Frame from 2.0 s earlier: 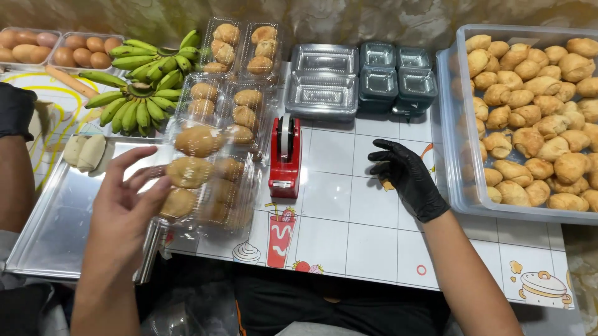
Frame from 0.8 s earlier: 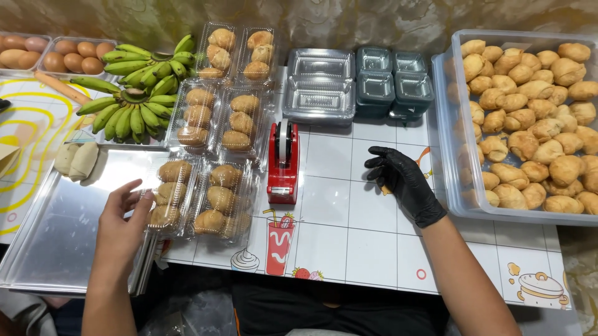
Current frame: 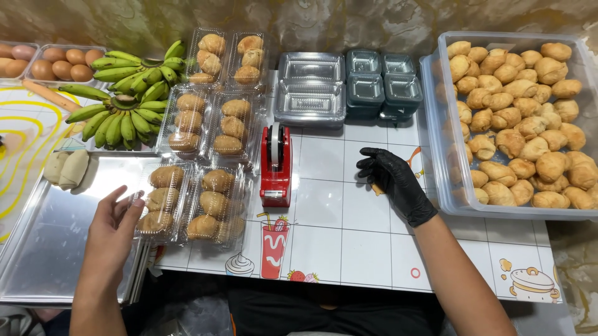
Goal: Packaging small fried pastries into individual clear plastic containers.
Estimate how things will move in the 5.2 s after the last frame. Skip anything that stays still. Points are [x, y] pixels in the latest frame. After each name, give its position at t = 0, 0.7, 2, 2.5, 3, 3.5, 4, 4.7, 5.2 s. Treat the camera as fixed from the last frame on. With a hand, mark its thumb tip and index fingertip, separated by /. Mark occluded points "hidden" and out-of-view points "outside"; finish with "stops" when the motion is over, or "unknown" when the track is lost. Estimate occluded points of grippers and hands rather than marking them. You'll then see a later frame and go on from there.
stack of small plastic containers: [401, 81] [401, 81] [400, 78] [409, 78] [419, 48] [375, 51] [370, 53] [372, 54] [376, 58]
stack of small plastic containers: [364, 82] [364, 82] [364, 82] [364, 82] [364, 82] [364, 82] [364, 82] [365, 92] [368, 97]
left hand: [138, 203]/[127, 187] [346, 205]/[350, 190] [355, 159]/[362, 146] [354, 160]/[361, 144] [354, 160]/[361, 145] [352, 161]/[359, 145] [352, 161]/[358, 143] [352, 159]/[357, 141] [350, 159]/[353, 140]
right hand: [380, 156]/[362, 151] [409, 142]/[404, 132] [424, 83]/[401, 97] [405, 91]/[404, 100] [426, 64]/[422, 73] [385, 58]/[384, 71] [389, 66]/[393, 59] [344, 106]/[379, 81] [338, 109]/[380, 88]

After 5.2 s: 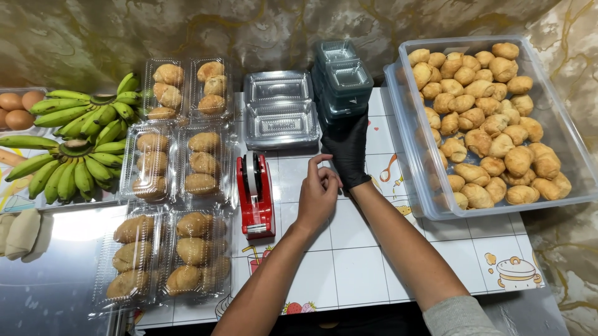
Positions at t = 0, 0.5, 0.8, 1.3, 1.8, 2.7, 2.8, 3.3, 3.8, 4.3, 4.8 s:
stack of small plastic containers: [343, 73] [348, 77] [377, 79] [387, 73] stops
stack of small plastic containers: [340, 112] [347, 113] [369, 116] [377, 113] [374, 118] stops
left hand: [332, 178]/[331, 159] [321, 175]/[318, 156] [312, 171]/[299, 152] [310, 169]/[289, 149] [307, 171]/[278, 151] [306, 170]/[270, 152] [306, 170]/[270, 152] [305, 171]/[298, 162] [320, 172]/[323, 163] stops
right hand: [312, 127]/[350, 101] [326, 125]/[366, 105] [348, 120]/[389, 108] [360, 128]/[400, 115] [321, 132]/[330, 119] [317, 117]/[310, 107] [312, 120]/[307, 107] [337, 138]/[345, 118] [406, 98]/[407, 87] [396, 88]/[397, 80] [396, 85]/[400, 76]

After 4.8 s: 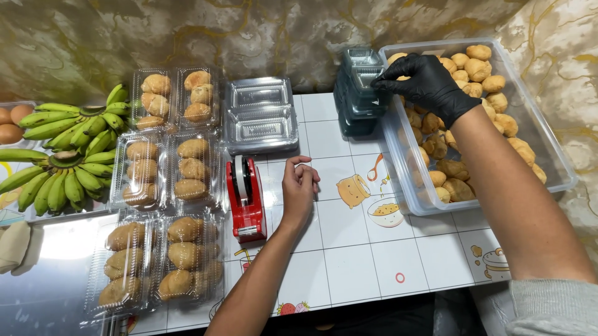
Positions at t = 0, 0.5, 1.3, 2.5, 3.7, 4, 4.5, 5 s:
small clear clamshell container: [365, 68] [367, 63] [369, 59] [368, 68] [324, 165] [323, 162] [319, 158] [319, 161]
small fried pastry: hidden hidden hidden hidden hidden hidden [447, 147] [451, 126]
left hand: [308, 169]/[310, 162] [307, 169]/[309, 160] [314, 168]/[318, 161] [341, 108]/[358, 98] [313, 180]/[316, 162] [313, 176]/[318, 163] [312, 171]/[322, 159] [306, 171]/[319, 152]
right hand: [376, 86]/[380, 77] [387, 62]/[379, 57] [388, 53]/[383, 50] [392, 80]/[394, 67] [436, 159]/[436, 140] [434, 161]/[438, 138] [432, 160]/[433, 137] [446, 141]/[457, 111]

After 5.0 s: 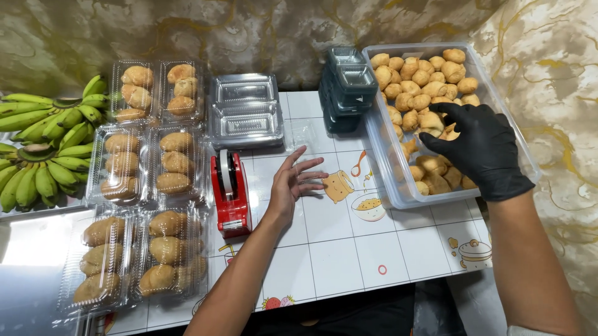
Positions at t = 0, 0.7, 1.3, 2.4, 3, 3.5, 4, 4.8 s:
small clear clamshell container: [306, 156] [304, 153] [305, 169] [306, 170] [307, 169] [307, 165] [310, 164] [316, 168]
small fried pastry: [431, 122] [330, 145] [329, 147] [319, 151] [322, 152] [317, 154] [306, 163] [315, 168]
left hand: [293, 165]/[306, 147] [299, 171]/[306, 149] [307, 176]/[314, 167] [309, 173]/[313, 148] [295, 165]/[307, 144] [264, 158]/[308, 144] [302, 162]/[300, 153] [310, 166]/[300, 158]
right hand: [427, 137]/[436, 108] [319, 158]/[331, 132] [322, 157]/[330, 133] [312, 162]/[322, 139] [329, 151]/[326, 141] [328, 153]/[332, 143] [337, 147]/[328, 143] [316, 164]/[313, 150]

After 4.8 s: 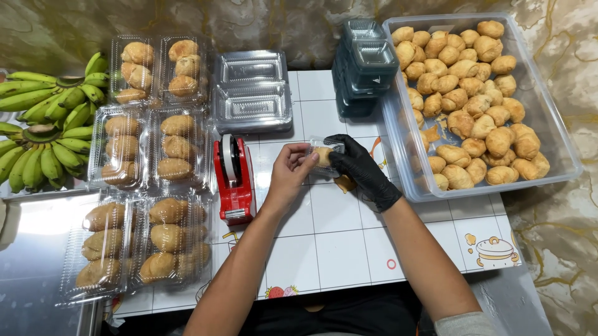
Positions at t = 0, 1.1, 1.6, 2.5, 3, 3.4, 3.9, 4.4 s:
left hand: [318, 155]/[308, 145] [314, 159]/[314, 159] [315, 161]/[316, 162] [319, 205]/[322, 201] [228, 207]/[230, 214] [229, 205]/[227, 209] [237, 230]/[232, 238] [234, 230]/[230, 237]

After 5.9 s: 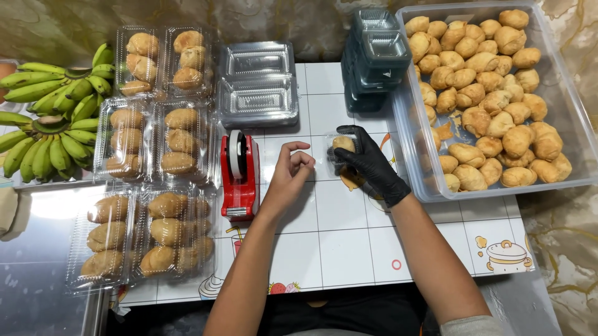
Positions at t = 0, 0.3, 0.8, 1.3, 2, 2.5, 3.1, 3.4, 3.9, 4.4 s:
small clear clamshell container: [342, 147] [337, 155] [336, 157] [336, 156] [340, 152] [338, 156] stops
small fried pastry: [344, 146] [339, 153] [338, 155] [338, 155] [341, 151] [339, 154] stops
left hand: [310, 165]/[308, 147] [313, 170]/[310, 149] [316, 170]/[311, 150] [319, 172]/[312, 150] [312, 163]/[308, 150] [312, 168]/[308, 143] [306, 167]/[308, 144] [314, 163]/[311, 146] [312, 162]/[316, 161] [315, 161]/[315, 165]
right hand: [330, 154]/[336, 131] [330, 160]/[333, 132] [330, 164]/[331, 134] [329, 164]/[331, 133] [331, 160]/[334, 130] [328, 165]/[329, 138] [328, 168]/[324, 144] [328, 168]/[323, 142] [328, 166]/[326, 139] [328, 167]/[328, 137]

